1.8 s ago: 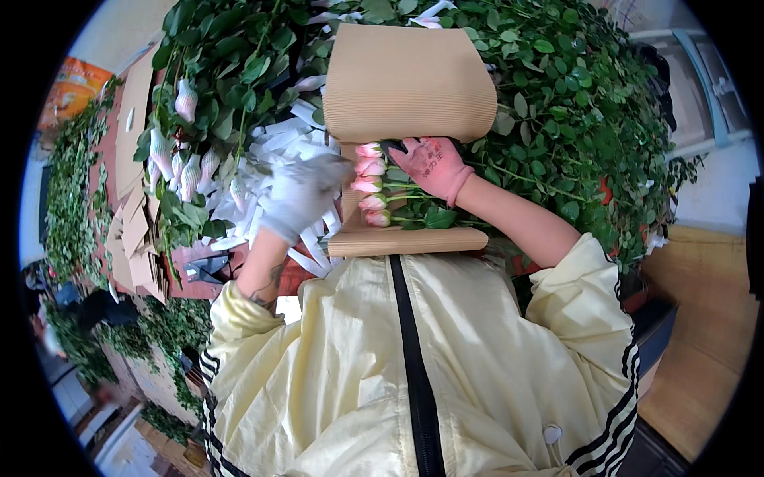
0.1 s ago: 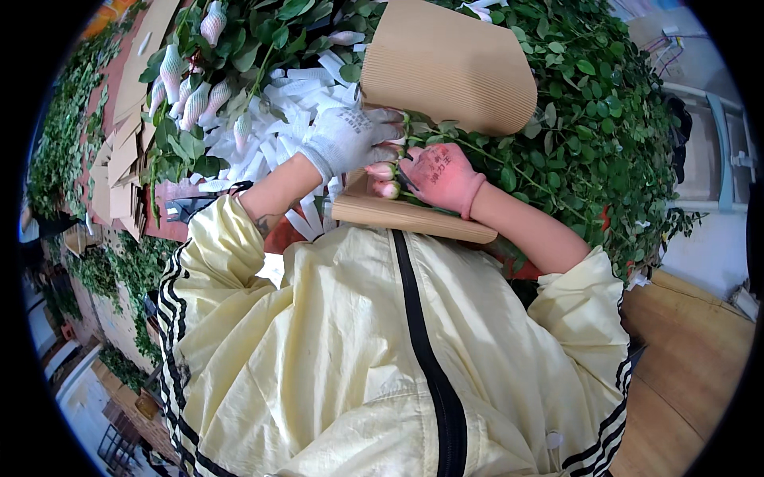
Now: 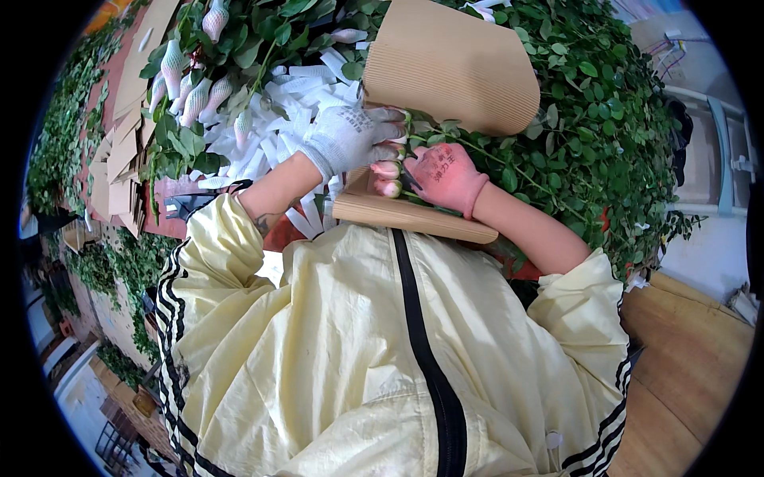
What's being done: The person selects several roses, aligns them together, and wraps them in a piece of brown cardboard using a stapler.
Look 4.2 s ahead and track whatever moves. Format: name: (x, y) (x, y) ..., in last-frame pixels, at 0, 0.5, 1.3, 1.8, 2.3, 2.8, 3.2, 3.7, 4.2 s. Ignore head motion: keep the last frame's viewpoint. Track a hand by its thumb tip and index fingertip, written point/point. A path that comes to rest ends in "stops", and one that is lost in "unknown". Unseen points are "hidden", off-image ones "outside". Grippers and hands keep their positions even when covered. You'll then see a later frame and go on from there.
large corrugated cardboard wrap: (442, 105) (442, 105) (442, 105) (483, 76) (436, 139) (454, 146) (444, 146) (460, 155) (457, 148)
black stapler: (191, 205) (191, 205) (191, 205) (191, 205) (191, 205) (198, 217) (204, 208) (267, 201) (255, 203)
bunch of bare pink roses: (395, 165) (395, 160) (365, 151) (365, 151) hidden hidden hidden hidden hidden
left hand: (390, 150)/(398, 131) (388, 169)/(401, 130) (363, 137)/(371, 119) (304, 54)/(272, 12) (358, 216)/(371, 188) (186, 224)/(192, 210) (203, 227)/(204, 196) (260, 233)/(242, 169) (244, 209)/(247, 165)
right hand: (416, 183)/(421, 169) (422, 199)/(421, 178) (534, 139)/(526, 110) (598, 46)/(581, 29) (426, 172)/(405, 139) (410, 183)/(391, 155) (397, 182)/(385, 153) (403, 188)/(392, 151) (403, 190)/(392, 154)

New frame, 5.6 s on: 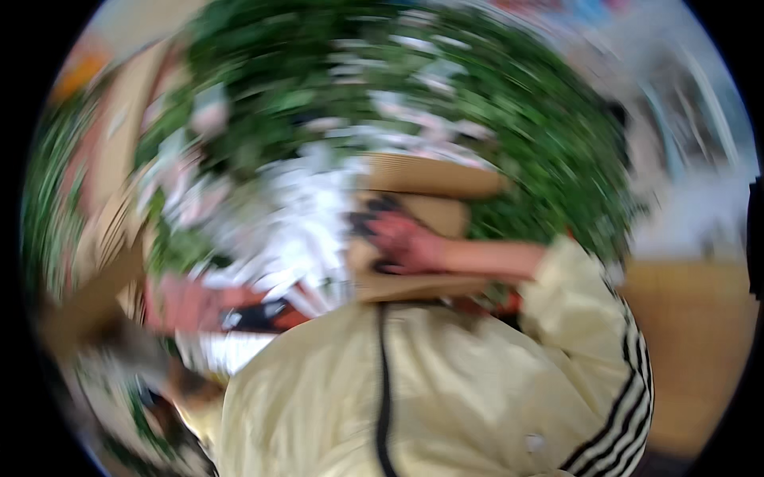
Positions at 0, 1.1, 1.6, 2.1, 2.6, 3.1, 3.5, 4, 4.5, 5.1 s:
large corrugated cardboard wrap: (418, 221) (433, 265) (430, 212) (451, 214) (455, 188) (450, 184) (455, 224) (467, 235) (423, 195) (431, 182)
small flat cardboard piece: (95, 298) (382, 221) (402, 233) (409, 227) (388, 236) (382, 234) (420, 225) (641, 165) (536, 172) (536, 172)
left hand: (123, 239)/(116, 223) (374, 276)/(379, 273) (364, 275)/(367, 263) (305, 299)/(282, 281) (297, 301)/(281, 291) (300, 309)/(281, 296) (299, 315)/(277, 300) (431, 203)/(423, 181) (394, 305)/(390, 287) (366, 267)/(368, 258)
right hand: (387, 271)/(371, 234) (414, 218)/(404, 208) (419, 234)/(423, 230) (435, 231)/(447, 236) (414, 223)/(406, 213) (408, 219)/(403, 215) (445, 217)/(441, 209) (622, 157)/(606, 156) (573, 172)/(577, 168) (392, 235)/(377, 222)

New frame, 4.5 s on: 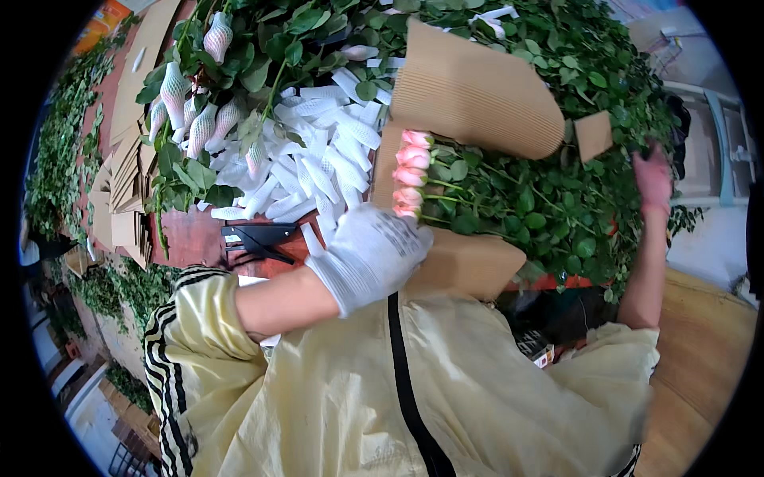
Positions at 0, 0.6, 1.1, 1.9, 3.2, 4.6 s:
large corrugated cardboard wrap: (460, 131) (472, 121) (472, 124) (468, 122) (419, 132) (465, 122)
left hand: (411, 258)/(409, 237) (386, 210)/(391, 200) (384, 214)/(391, 201) (388, 217)/(400, 203) (354, 260)/(350, 259) (380, 211)/(389, 199)
right hand: (631, 146)/(635, 143) (419, 177)/(405, 161) (420, 171)/(403, 155) (423, 172)/(412, 163) (440, 147)/(437, 130) (411, 186)/(401, 164)

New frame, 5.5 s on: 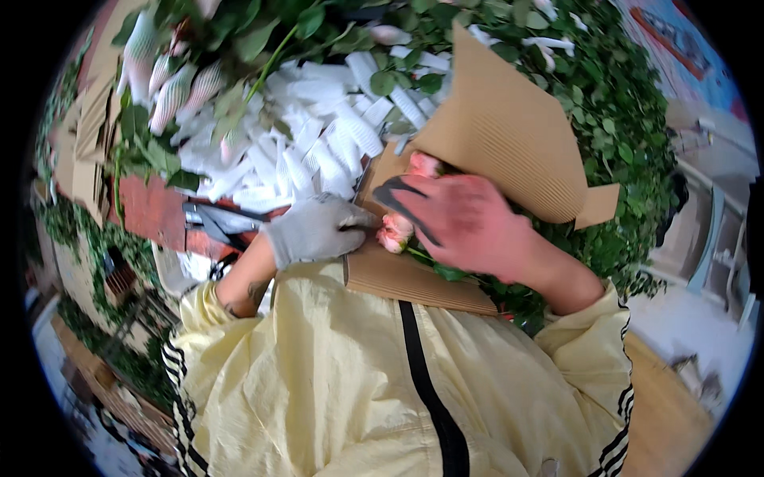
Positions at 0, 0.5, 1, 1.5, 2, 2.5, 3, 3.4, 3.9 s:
large corrugated cardboard wrap: (489, 155) (507, 160) (450, 306) (442, 214) (448, 250) (438, 235) (447, 201) (443, 209) (443, 207)
small flat cardboard piece: (598, 205) (598, 205) (598, 205) (598, 205) (582, 199) (658, 256) (447, 199) (419, 194) (416, 199)
bunch of bare pink roses: (408, 209) (437, 230) hidden hidden hidden hidden hidden hidden hidden
left hand: (357, 235)/(369, 224) (485, 119)/outside (365, 284)/(399, 257) (352, 273)/(368, 240) (411, 300)/(390, 262) (395, 283)/(407, 248) (406, 277)/(402, 247) (391, 285)/(387, 257) (441, 140)/(430, 110)
right hand: (424, 217)/(423, 193) (629, 152)/(620, 129) (556, 324)/(527, 299) (401, 230)/(385, 198) (594, 213)/(600, 178) (648, 289)/(657, 267) (465, 204)/(467, 214) (444, 202)/(444, 206) (444, 206)/(449, 214)

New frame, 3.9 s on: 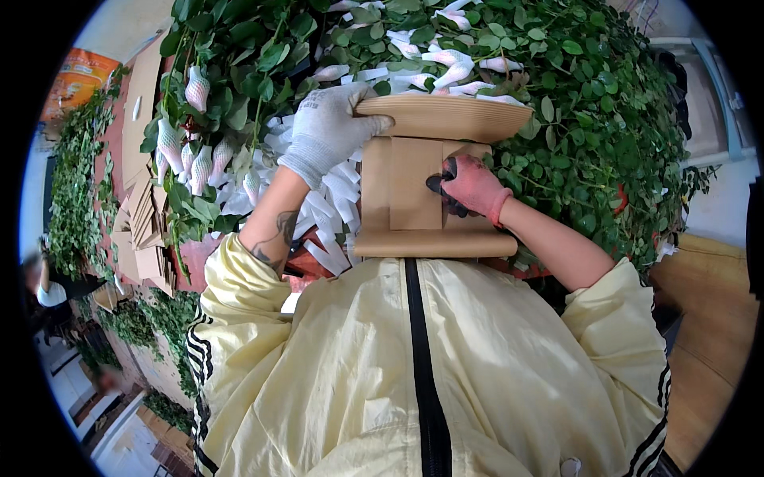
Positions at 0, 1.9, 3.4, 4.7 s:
bunch of roses in white net sleeves: hidden hidden (525, 96) (563, 57)
left hand: (389, 121)/(372, 105) (390, 224)/(403, 188) (464, 4)/(452, 13) (525, 39)/(524, 56)
right hand: (440, 179)/(449, 185) (434, 187)/(446, 195) (554, 108)/(546, 77) (578, 66)/(578, 40)

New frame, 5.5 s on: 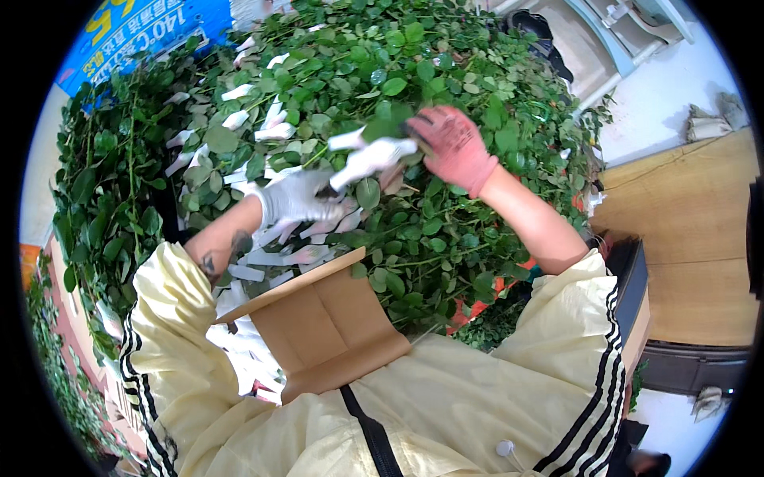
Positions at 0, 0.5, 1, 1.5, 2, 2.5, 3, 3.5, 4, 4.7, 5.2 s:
bunch of roses in white net sleeves: (400, 145) (642, 35) (384, 138) (503, 59) (434, 123) (449, 60) (700, 83) hidden hidden (714, 108) (360, 283)
single rose in white net sleeve: hidden hidden hidden hidden hidden hidden (375, 186) (489, 74) (345, 27) hidden hidden
left hand: (341, 206)/(331, 198) (317, 208)/(313, 198) (312, 98)/(369, 127) (359, 201)/(341, 190) (327, 156)/(327, 155) (332, 172)/(336, 136) (312, 207)/(322, 167) (364, 128)/(340, 50) (346, 50)/(344, 26) (229, 162)/(216, 130) (337, 415)/(318, 381)
right hand: (424, 149)/(412, 116) (657, 32)/(662, 19) (400, 132)/(389, 96) (523, 65)/(522, 25) (454, 117)/(444, 76) (460, 59)/(461, 28) unknown

